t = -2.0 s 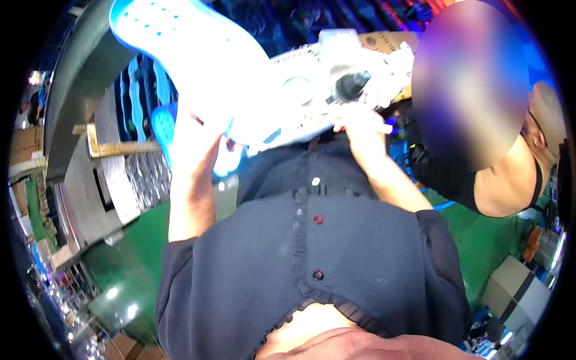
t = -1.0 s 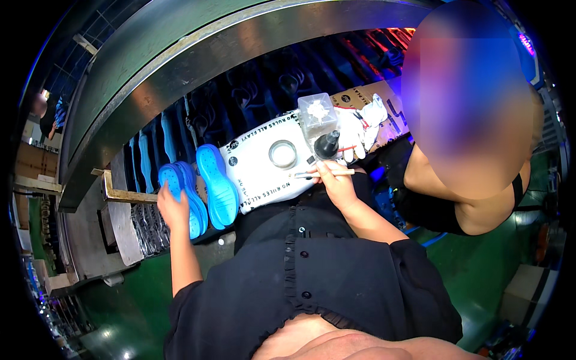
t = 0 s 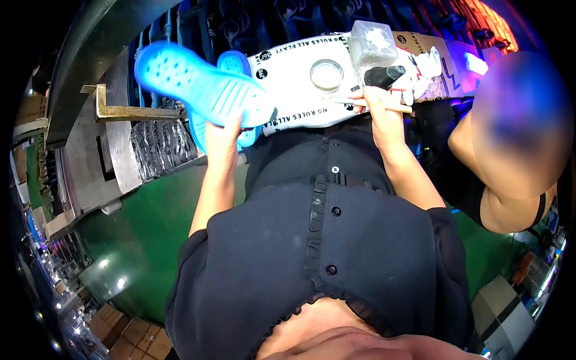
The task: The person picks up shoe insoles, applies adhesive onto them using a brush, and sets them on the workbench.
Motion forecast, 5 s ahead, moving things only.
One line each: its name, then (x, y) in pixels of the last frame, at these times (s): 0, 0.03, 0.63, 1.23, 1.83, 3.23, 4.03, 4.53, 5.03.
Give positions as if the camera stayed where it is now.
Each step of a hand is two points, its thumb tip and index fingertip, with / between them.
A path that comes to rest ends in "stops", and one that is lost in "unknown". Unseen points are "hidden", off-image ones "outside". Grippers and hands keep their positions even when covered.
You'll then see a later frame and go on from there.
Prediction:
small adhesive brush: (369, 103) (368, 105) (355, 117) (352, 118) (353, 122) (387, 114) (383, 114) (379, 102) (352, 78)
stack of blue insoles: (205, 87) (210, 78) (249, 61) (256, 68) (247, 68) (219, 42) hidden hidden hidden
stack of blue insoles: (234, 65) (234, 65) (234, 65) (234, 65) (234, 65) (234, 65) (234, 65) (234, 65) (244, 95)
left hand: (239, 111)/(228, 96) (247, 107)/(233, 92) (280, 99)/(265, 83) (282, 102)/(268, 86) (280, 101)/(267, 86) (256, 95)/(228, 78) outside (224, 124)/(213, 115) (227, 118)/(215, 114)
right hand: (363, 91)/(350, 98) (362, 92)/(349, 99) (346, 106)/(339, 107) (341, 109)/(338, 112) (342, 114)/(338, 115) (376, 100)/(368, 103) (381, 103)/(370, 108) (375, 89)/(363, 95) (342, 77)/(339, 78)

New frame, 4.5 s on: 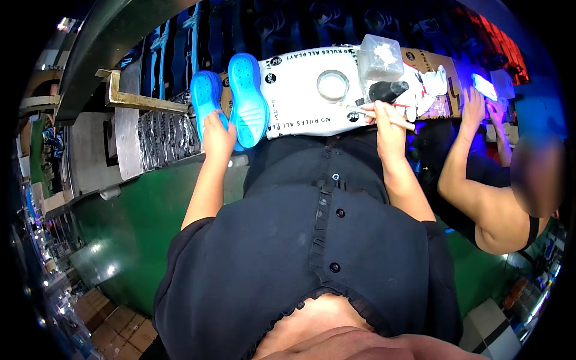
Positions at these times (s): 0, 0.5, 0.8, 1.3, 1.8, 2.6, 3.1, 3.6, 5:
small adhesive brush: (380, 116) (356, 91) (355, 93) (370, 95) (359, 118) (356, 119) (353, 121) (353, 120) (384, 121)
stack of blue insoles: (247, 99) (249, 99) (256, 100) (253, 78) (249, 60) (259, 63) (255, 64) (256, 63) hidden
left hand: (230, 124)/(220, 114) (233, 118)/(222, 113) (243, 118)/(244, 115) (262, 108)/(265, 103) (281, 98)/(262, 79) (288, 106)/(270, 82) (287, 108)/(264, 82) (288, 108)/(268, 83) outside
right hand: (377, 103)/(365, 108) (347, 89)/(344, 90) (340, 91)/(338, 93) (362, 86)/(354, 89) (345, 106)/(339, 107) (348, 107)/(341, 110) (342, 111)/(337, 113) (342, 109)/(336, 111) (385, 109)/(372, 112)

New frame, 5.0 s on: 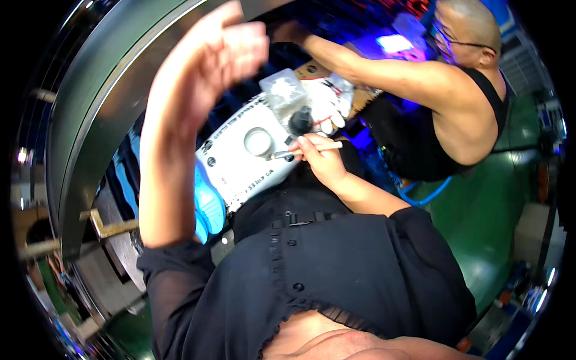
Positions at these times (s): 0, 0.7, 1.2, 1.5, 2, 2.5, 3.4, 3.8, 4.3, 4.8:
small adhesive brush: (306, 150) (318, 161) (319, 159) (332, 151) (368, 192) (361, 190) (289, 148) (282, 153) (287, 135) (291, 166)
stack of blue insoles: (200, 227) (200, 227) (200, 227) (200, 227) (200, 227) (200, 227) (200, 227) (166, 226) (166, 218) (168, 190)
left hand: (213, 21)/(241, 18) (244, 222)/(247, 214) (273, 194)/(270, 194) (306, 162)/(305, 167) (291, 187)/(285, 201) (278, 201)/(274, 198) (207, 216)/(205, 218) (195, 230)/(183, 231) (186, 220)/(190, 213) (221, 189)/(206, 180)
right hand: (300, 140)/(294, 149) (312, 153)/(299, 159) (307, 159)/(297, 160) (326, 150)/(316, 151) (362, 214)/(365, 202) (360, 201)/(360, 197) (291, 155)/(286, 155) (281, 145)/(271, 149) (286, 125)/(274, 131) (274, 163)/(270, 167)

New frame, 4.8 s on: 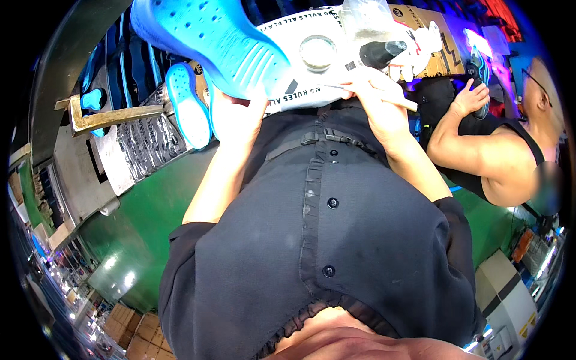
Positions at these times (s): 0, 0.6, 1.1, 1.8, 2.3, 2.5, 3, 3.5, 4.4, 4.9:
small adhesive brush: (371, 94) (361, 97) (360, 99) (354, 106) (367, 99) (401, 98) (385, 95) (386, 89) (380, 84) (366, 105)
stack of blue insoles: (216, 43) (241, 47) (243, 51) (238, 53) (232, 43) (180, 3) hidden hidden hidden hidden
stack of blue insoles: (211, 94) (211, 94) (211, 94) (211, 94) (211, 94) (211, 94) (211, 94) (226, 87) (191, 67) (231, 40)
left hand: (263, 85)/(244, 69) (277, 87)/(253, 63) (275, 90)/(251, 66) (275, 90)/(259, 77) (273, 83)/(261, 72) (252, 69)/(213, 45) unknown
right hand: (353, 82)/(342, 83) (348, 89)/(340, 88) (345, 93)/(341, 87) (338, 99)/(333, 98) (356, 89)/(348, 92) (388, 82)/(376, 84) (384, 81)/(368, 86) (385, 76)/(369, 81) (381, 71)/(365, 76) (354, 94)/(344, 96)

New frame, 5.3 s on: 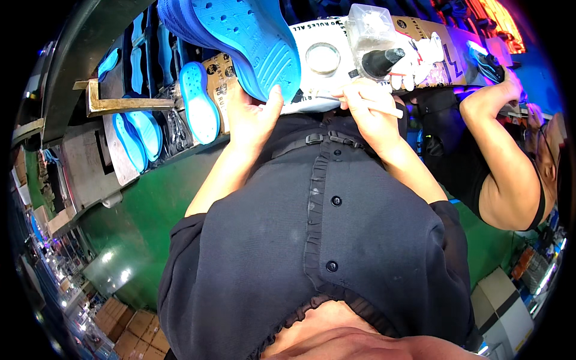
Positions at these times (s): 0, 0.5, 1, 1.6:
small adhesive brush: (356, 102) (354, 105) (349, 108) (393, 96)
stack of blue insoles: (239, 40) (243, 45) (237, 48) (217, 23)
left hand: (278, 88)/(265, 74) (282, 91)/(272, 79) (284, 91)/(274, 78) (266, 74)/(238, 54)
right hand: (345, 93)/(339, 95) (342, 96)/(337, 99) (337, 99)/(332, 103) (380, 80)/(367, 83)

